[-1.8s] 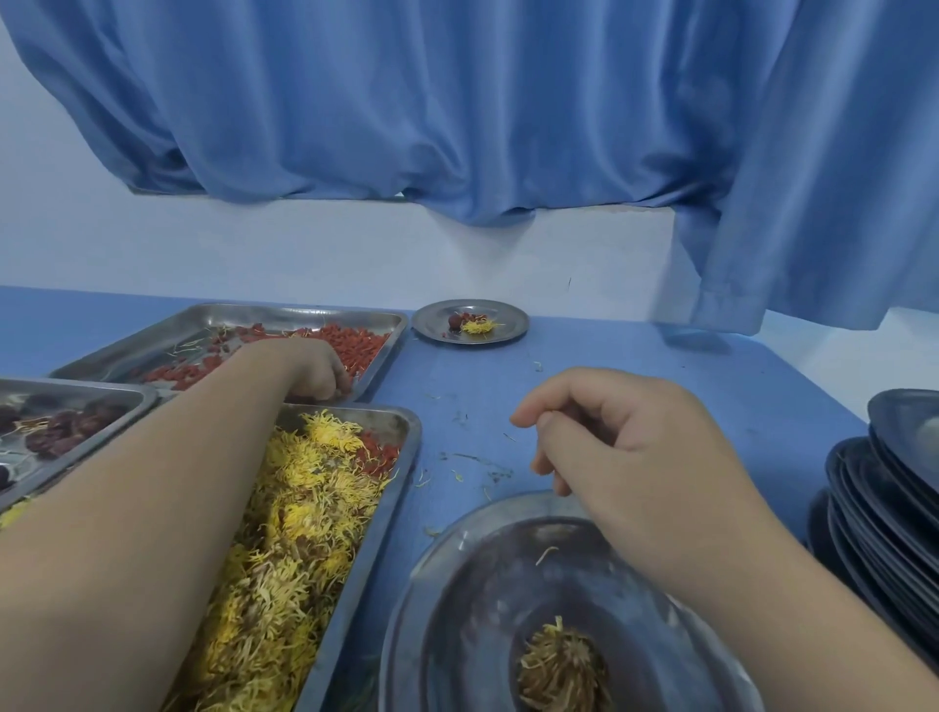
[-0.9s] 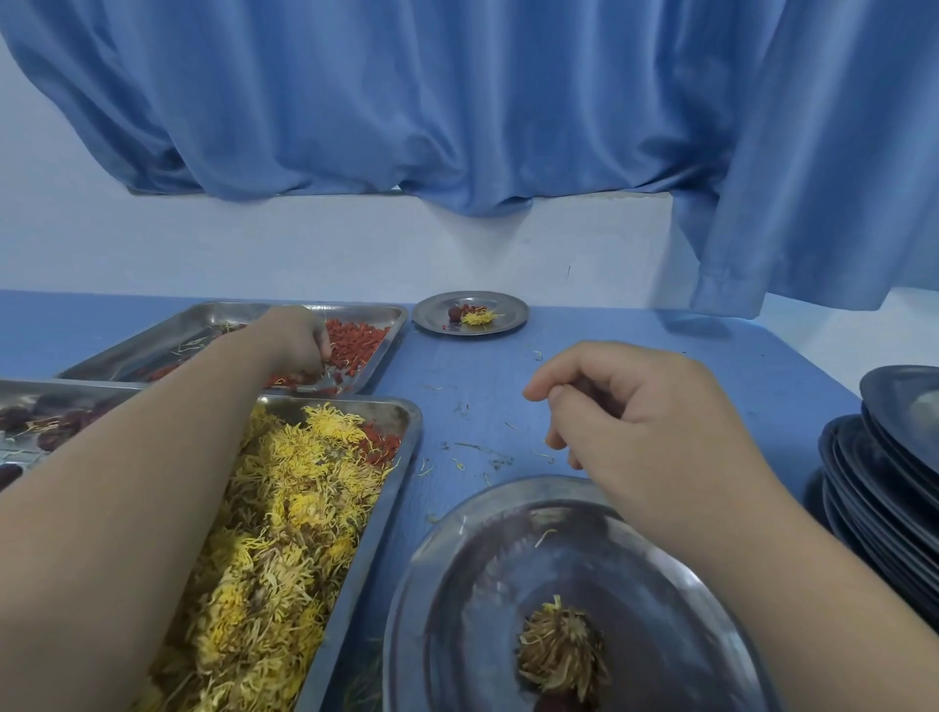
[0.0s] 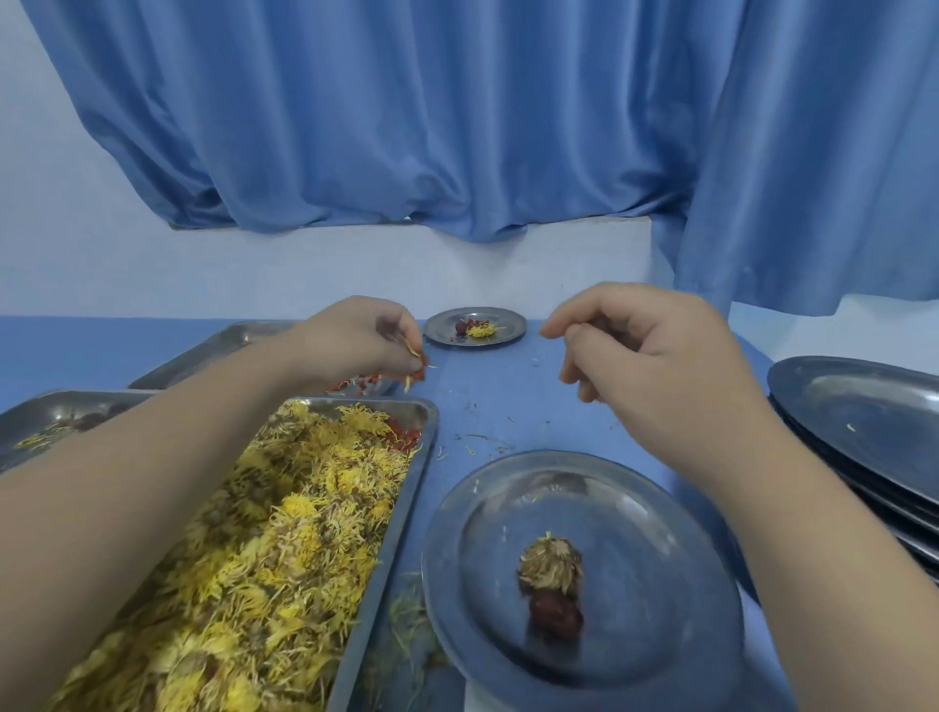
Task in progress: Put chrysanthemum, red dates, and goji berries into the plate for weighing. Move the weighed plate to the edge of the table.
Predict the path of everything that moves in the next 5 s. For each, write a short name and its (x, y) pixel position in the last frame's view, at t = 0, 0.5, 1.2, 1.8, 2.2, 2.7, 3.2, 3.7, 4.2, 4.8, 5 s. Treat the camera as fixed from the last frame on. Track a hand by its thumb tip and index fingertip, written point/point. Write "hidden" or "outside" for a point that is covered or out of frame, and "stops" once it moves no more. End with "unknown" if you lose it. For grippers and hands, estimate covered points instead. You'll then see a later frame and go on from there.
round steel plate: (580, 580) (580, 580) (580, 580) (580, 580) (580, 580) (580, 580) (566, 537) (500, 375) (466, 364) (472, 374) (473, 376)
pinch of goji berries: (411, 367) (525, 501) (497, 506) (495, 520) stops
left hand: (412, 368)/(414, 357) (530, 494)/(548, 488) (503, 483)/(517, 469) (516, 486)/(518, 482) (468, 455)/(490, 470) (393, 457)/(429, 491) (341, 442)/(405, 471) (240, 446)/(315, 426) (217, 456)/(297, 423) stops
right hand: (572, 333)/(544, 342) (690, 534)/(662, 548) (721, 586)/(682, 592) (715, 583)/(675, 588) (717, 583)/(678, 591) (716, 601)/(724, 604) (700, 597)/(699, 588) (586, 414)/(585, 402) (499, 385)/(504, 365) (499, 391)/(506, 377) (496, 397)/(503, 384)

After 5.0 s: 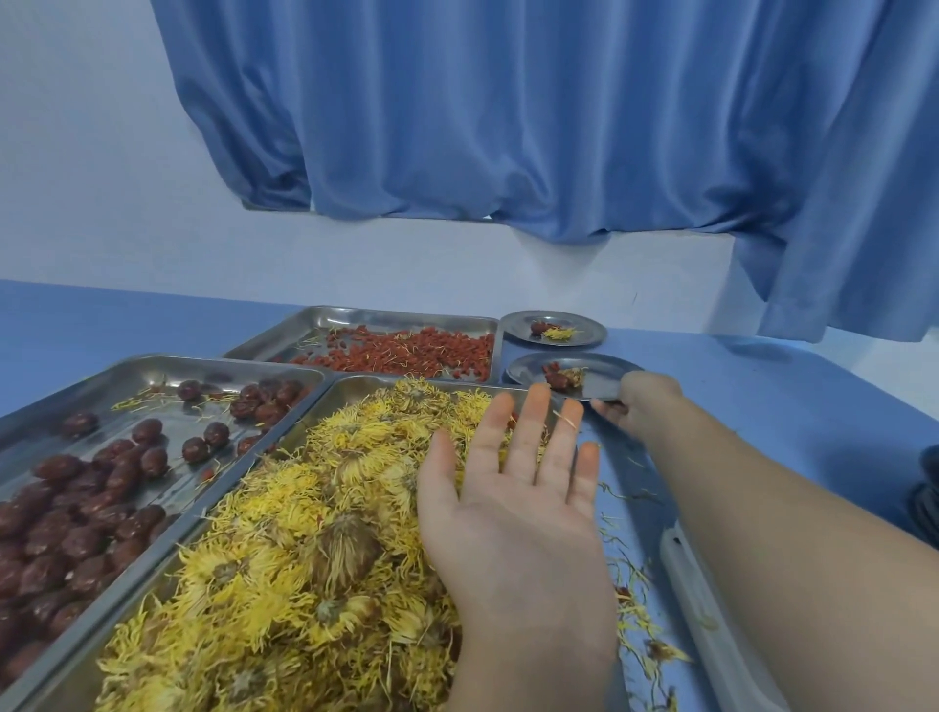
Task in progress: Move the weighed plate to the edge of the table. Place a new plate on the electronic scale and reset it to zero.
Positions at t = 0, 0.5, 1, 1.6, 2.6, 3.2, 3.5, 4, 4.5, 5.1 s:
round steel plate: hidden hidden hidden outside (833, 477) (826, 569) (852, 591) stops
left hand: (453, 417)/(530, 384) (461, 411)/(535, 383) (675, 419)/(705, 401) (692, 436)/(730, 429) (561, 421)/(606, 416) (563, 421)/(611, 415) (575, 422)/(614, 420) (673, 463)/(676, 459) (672, 465)/(685, 463) (685, 483)/(713, 482)
right hand: (615, 394)/(616, 383) (583, 390)/(582, 388) (927, 334)/(872, 355) outside outside outside outside outside outside outside

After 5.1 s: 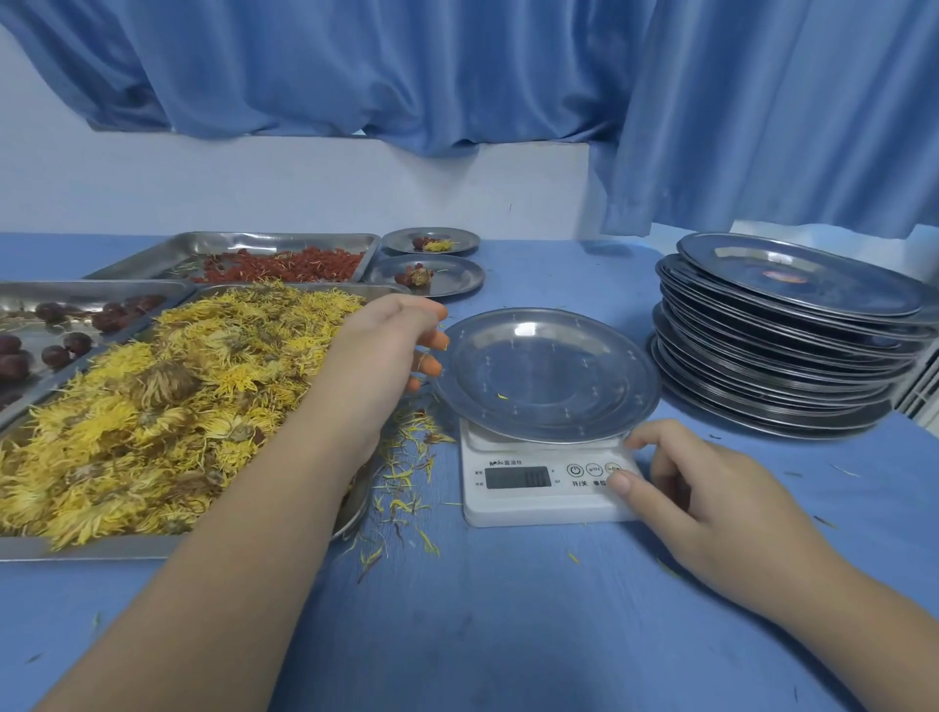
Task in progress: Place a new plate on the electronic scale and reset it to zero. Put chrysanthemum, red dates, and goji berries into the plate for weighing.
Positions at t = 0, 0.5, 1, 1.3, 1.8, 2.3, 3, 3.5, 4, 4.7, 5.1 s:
dried chrysanthemum flower: hidden hidden hidden (195, 365) (339, 340) (534, 378) stops
dried red date: hidden hidden hidden hidden hidden hidden hidden hidden (4, 365) (417, 347) (474, 375)
left hand: (428, 312)/(446, 309) (418, 322)/(437, 313) (217, 363)/(205, 347) (188, 352)/(196, 332) (341, 310)/(362, 314) (543, 338)/(538, 340) (61, 268)/(82, 292) outside/(56, 386) (20, 350)/(16, 332) (424, 324)/(435, 305) (491, 348)/(505, 336)
right hand: (626, 491)/(629, 465) (561, 344)/(607, 393) (564, 371)/(608, 417) (570, 371)/(616, 415) (579, 355)/(627, 401) (583, 355)/(634, 398) (313, 423)/(321, 438) (338, 422)/(341, 444) (363, 398)/(361, 427) (573, 278)/(563, 290) (576, 260)/(571, 267)

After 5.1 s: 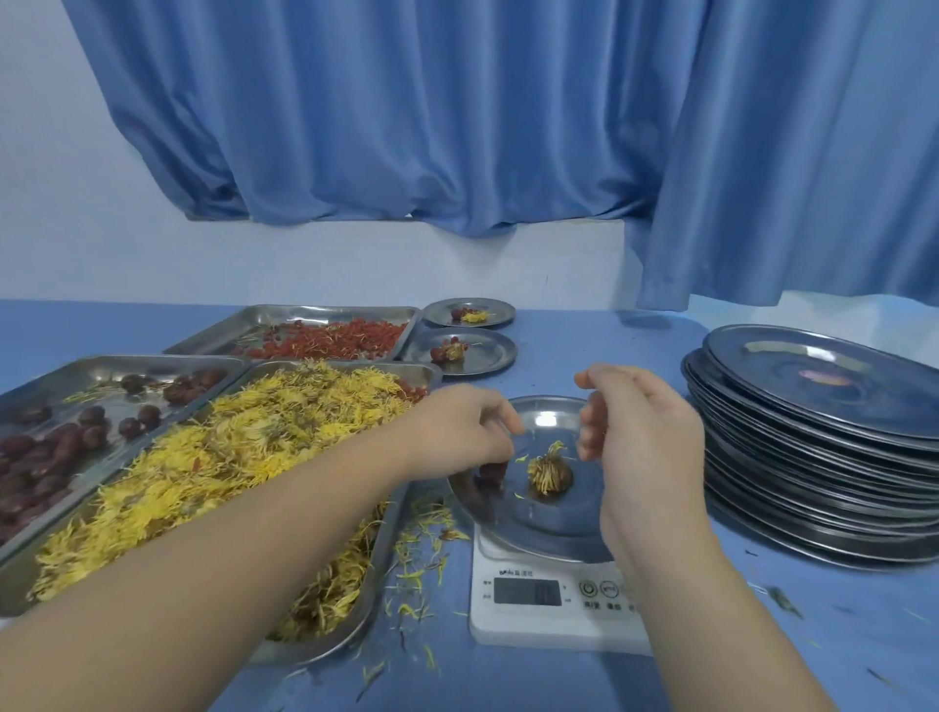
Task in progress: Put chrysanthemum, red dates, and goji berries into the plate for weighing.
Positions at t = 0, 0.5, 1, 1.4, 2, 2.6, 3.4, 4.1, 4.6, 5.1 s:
dried red date: (493, 468) (524, 459) stops
pinch of goji berries: hidden hidden hidden hidden (343, 353) (356, 324) (547, 401) (539, 437) stops
left hand: (508, 446)/(522, 433) (386, 304)/(394, 312) (352, 329)/(345, 340) (354, 357)/(358, 358) (347, 347)/(353, 343) (354, 325)/(359, 323) (545, 405)/(560, 405) (552, 383)/(545, 398) (539, 389)/(542, 382) (467, 376)/(485, 377)
right hand: (586, 375)/(578, 385) (521, 315)/(520, 336) (518, 331)/(523, 347) (520, 335)/(516, 345) (517, 330)/(525, 350) (515, 332)/(524, 355) (633, 420)/(645, 452) (657, 453)/(662, 480) (650, 455)/(656, 487) (646, 463)/(668, 496)

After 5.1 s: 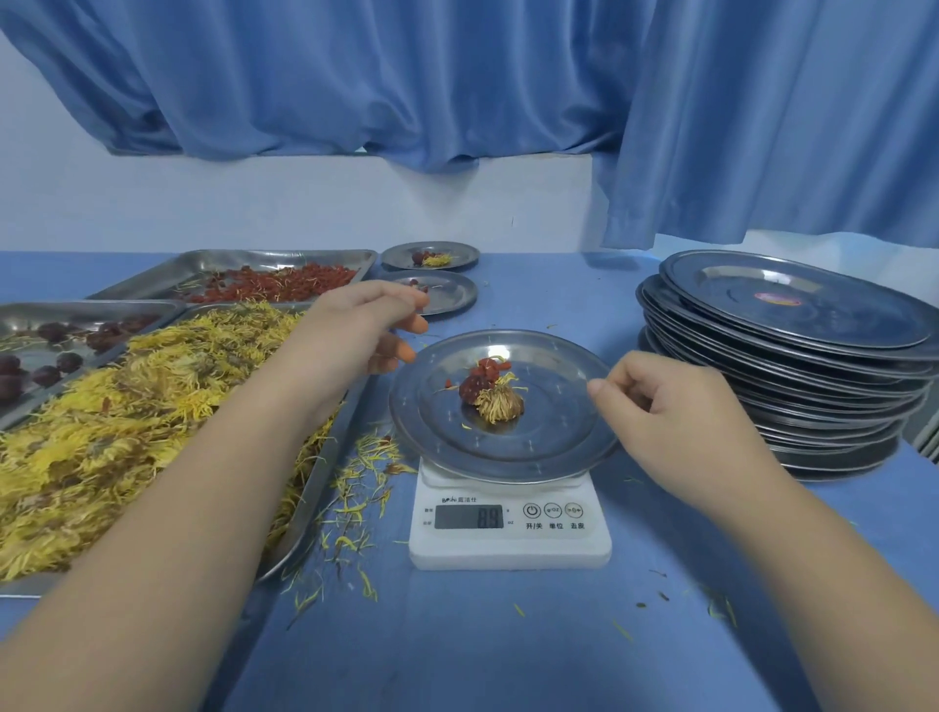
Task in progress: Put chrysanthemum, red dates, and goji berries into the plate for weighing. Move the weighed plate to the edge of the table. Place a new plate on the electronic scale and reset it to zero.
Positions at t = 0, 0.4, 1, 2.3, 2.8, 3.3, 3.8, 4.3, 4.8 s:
round steel plate: (503, 405) (515, 403) (504, 354) (550, 277) (539, 269) (526, 260) stops
steel plate with red sticker: (792, 299) (792, 299) (792, 299) (792, 299) (792, 299) (792, 299) (792, 299) (764, 308) (767, 304)
left hand: (407, 302)/(428, 303) (401, 307)/(411, 310) (342, 229)/(368, 234) (279, 185)/(338, 181) (285, 192)/(347, 187) (315, 182)/(367, 185) (397, 214)/(443, 222) (390, 309)/(424, 313) (380, 310)/(417, 312)
right hand: (592, 384)/(614, 416) (595, 414)/(616, 427) (571, 373)/(579, 362) (532, 271)/(545, 270) unknown

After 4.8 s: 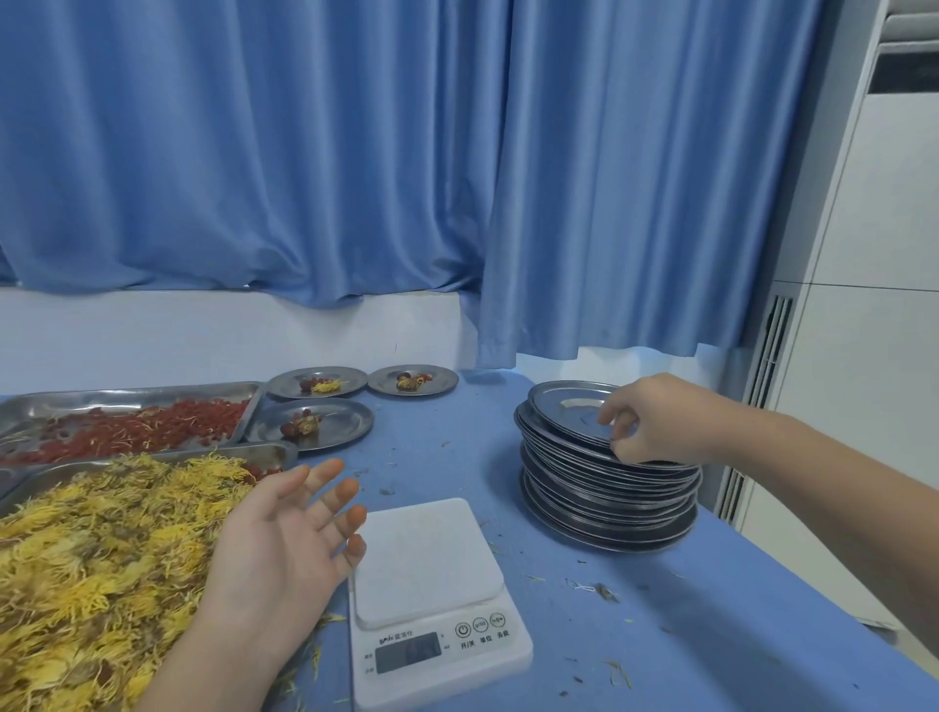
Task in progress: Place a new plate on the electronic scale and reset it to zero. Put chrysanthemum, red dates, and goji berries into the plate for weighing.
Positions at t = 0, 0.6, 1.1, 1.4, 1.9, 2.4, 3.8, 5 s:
steel plate with red sticker: (602, 413) (598, 398) (421, 505) (429, 527) (420, 541) stops
left hand: (314, 464)/(347, 461) (318, 467)/(346, 464) (225, 476)/(246, 466) (224, 477)/(245, 467) (243, 477)/(263, 469) (269, 476)/(289, 475) (318, 474)/(333, 468) (85, 437)/(82, 460)
right hand: (619, 443)/(596, 426) (627, 401)/(631, 411) (462, 542)/(472, 560) (468, 564)/(468, 572) (511, 606)/(518, 614) (505, 668)/(497, 622) (495, 525)/(483, 543) (467, 530)/(449, 550)

